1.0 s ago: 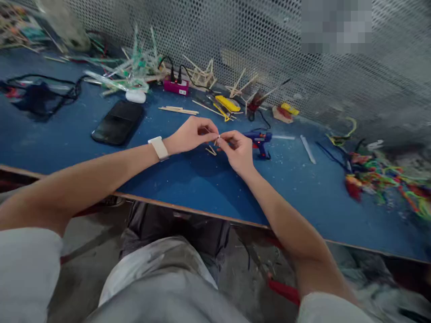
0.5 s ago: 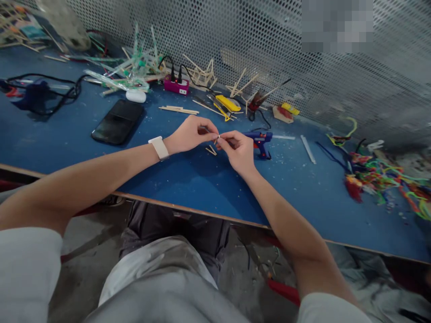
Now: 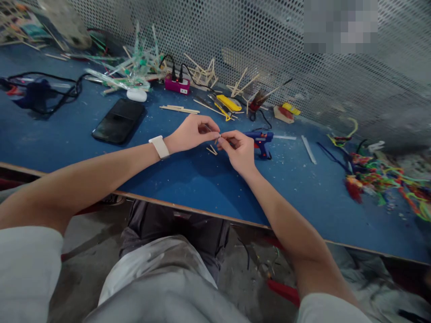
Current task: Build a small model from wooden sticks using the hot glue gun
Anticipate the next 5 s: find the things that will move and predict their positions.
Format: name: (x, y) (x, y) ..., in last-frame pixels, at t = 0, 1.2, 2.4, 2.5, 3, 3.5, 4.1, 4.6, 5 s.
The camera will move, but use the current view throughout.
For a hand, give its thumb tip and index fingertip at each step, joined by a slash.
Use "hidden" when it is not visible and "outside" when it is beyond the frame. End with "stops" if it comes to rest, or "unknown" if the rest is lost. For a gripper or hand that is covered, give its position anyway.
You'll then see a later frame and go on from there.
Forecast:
small glued wooden stick assembly: (219, 139) (219, 140) (228, 131) (229, 130) (230, 131) (227, 132) stops
short V-shaped wooden stick piece: (212, 150) (212, 150) (212, 150) (212, 150) (215, 147) (221, 133) (222, 135) stops
left hand: (219, 135)/(218, 135) (218, 137)/(216, 138) (214, 146)/(215, 146) (213, 153)/(215, 154) (212, 145)/(212, 148) (224, 133)/(225, 133) (227, 131)/(221, 136) stops
right hand: (215, 138)/(218, 139) (213, 140)/(217, 141) (226, 130)/(228, 132) (228, 128)/(230, 130) (229, 129)/(230, 130) (227, 132)/(227, 132) (225, 133)/(225, 131) (225, 134)/(225, 133) (225, 133)/(228, 136)

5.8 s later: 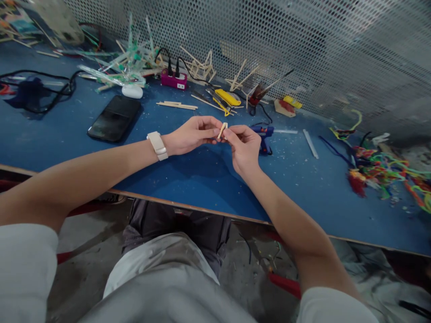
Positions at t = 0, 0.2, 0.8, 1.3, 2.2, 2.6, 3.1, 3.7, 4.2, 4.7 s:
small glued wooden stick assembly: (224, 128) (225, 128) (224, 129) (221, 131) (218, 134) (216, 136) (217, 135) (219, 130) stops
short V-shaped wooden stick piece: (220, 132) (220, 132) hidden hidden hidden hidden hidden (186, 117) stops
left hand: (227, 131)/(222, 133) (226, 132)/(222, 132) (196, 118)/(198, 123) (211, 118)/(212, 118) (224, 132)/(218, 129) (221, 134)/(216, 131) (223, 131)/(219, 129) (224, 130)/(220, 133) stops
right hand: (223, 127)/(226, 134) (224, 128)/(226, 134) (224, 129)/(227, 131) (219, 130)/(223, 132) (217, 132)/(220, 131) (214, 133)/(218, 133) (215, 132)/(219, 132) (213, 133)/(221, 133) (213, 136)/(224, 134) (225, 128)/(231, 122)

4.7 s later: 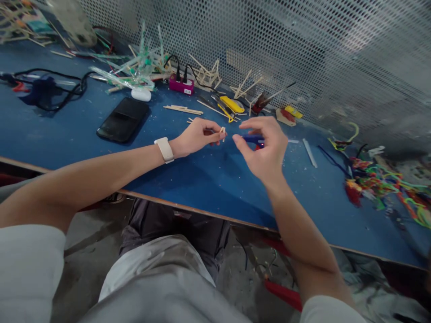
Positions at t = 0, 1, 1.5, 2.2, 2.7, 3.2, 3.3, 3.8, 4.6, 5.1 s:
small glued wooden stick assembly: (223, 132) (223, 140) (223, 142) stops
left hand: (232, 136)/(223, 140) (229, 145)/(221, 148) (229, 149)/(220, 152) stops
right hand: (231, 134)/(237, 129) (253, 136)/(250, 144) (260, 137)/(249, 149) (254, 138)/(249, 150) stops

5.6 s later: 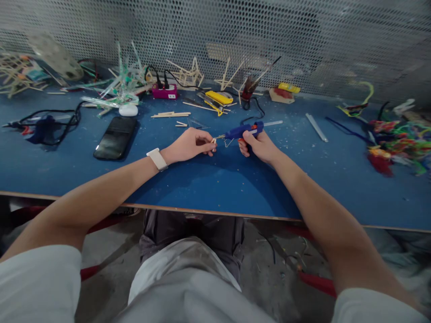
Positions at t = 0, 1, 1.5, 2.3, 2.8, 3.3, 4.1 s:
blue hot glue gun: (244, 131) (244, 131) (248, 129) (253, 127) (248, 132) stops
left hand: (220, 147)/(214, 151) (221, 146)/(214, 150) (221, 146)/(213, 150) (210, 141)/(212, 143) (209, 134)/(211, 134) (211, 138)/(212, 137) (213, 142)/(211, 147)
right hand: (242, 130)/(245, 145) (242, 130)/(244, 144) (246, 127)/(243, 142) (250, 128)/(244, 140) (245, 134)/(242, 147) (242, 136)/(239, 147) (244, 132)/(239, 144)

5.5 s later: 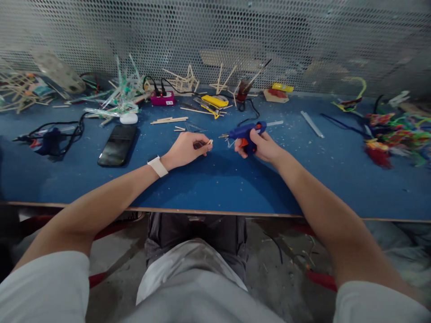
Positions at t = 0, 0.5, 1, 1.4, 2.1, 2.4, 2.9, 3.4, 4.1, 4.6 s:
small glued wooden stick assembly: (209, 143) (211, 145) (217, 147) (216, 144) (213, 141) (213, 138) (210, 137) stops
blue hot glue gun: (246, 131) (262, 117) (259, 123) stops
right hand: (250, 127)/(240, 144) (254, 115)/(256, 127) (304, 100)/(304, 100) (156, 122)/(150, 119) (122, 137)/(111, 139) (114, 122)/(108, 122) (132, 136)/(123, 144) (128, 131)/(120, 137) (116, 134)/(112, 130) (116, 151)/(131, 155)

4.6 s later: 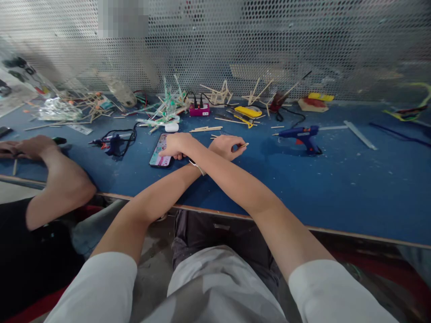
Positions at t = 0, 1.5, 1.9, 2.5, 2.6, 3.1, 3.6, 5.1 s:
right hand: (160, 155)/(172, 159) (157, 155)/(172, 157) (154, 151)/(172, 158) (156, 154)/(173, 158) (154, 149)/(172, 158) (162, 153)/(173, 160) (174, 137)/(172, 134) (182, 139)/(167, 140)

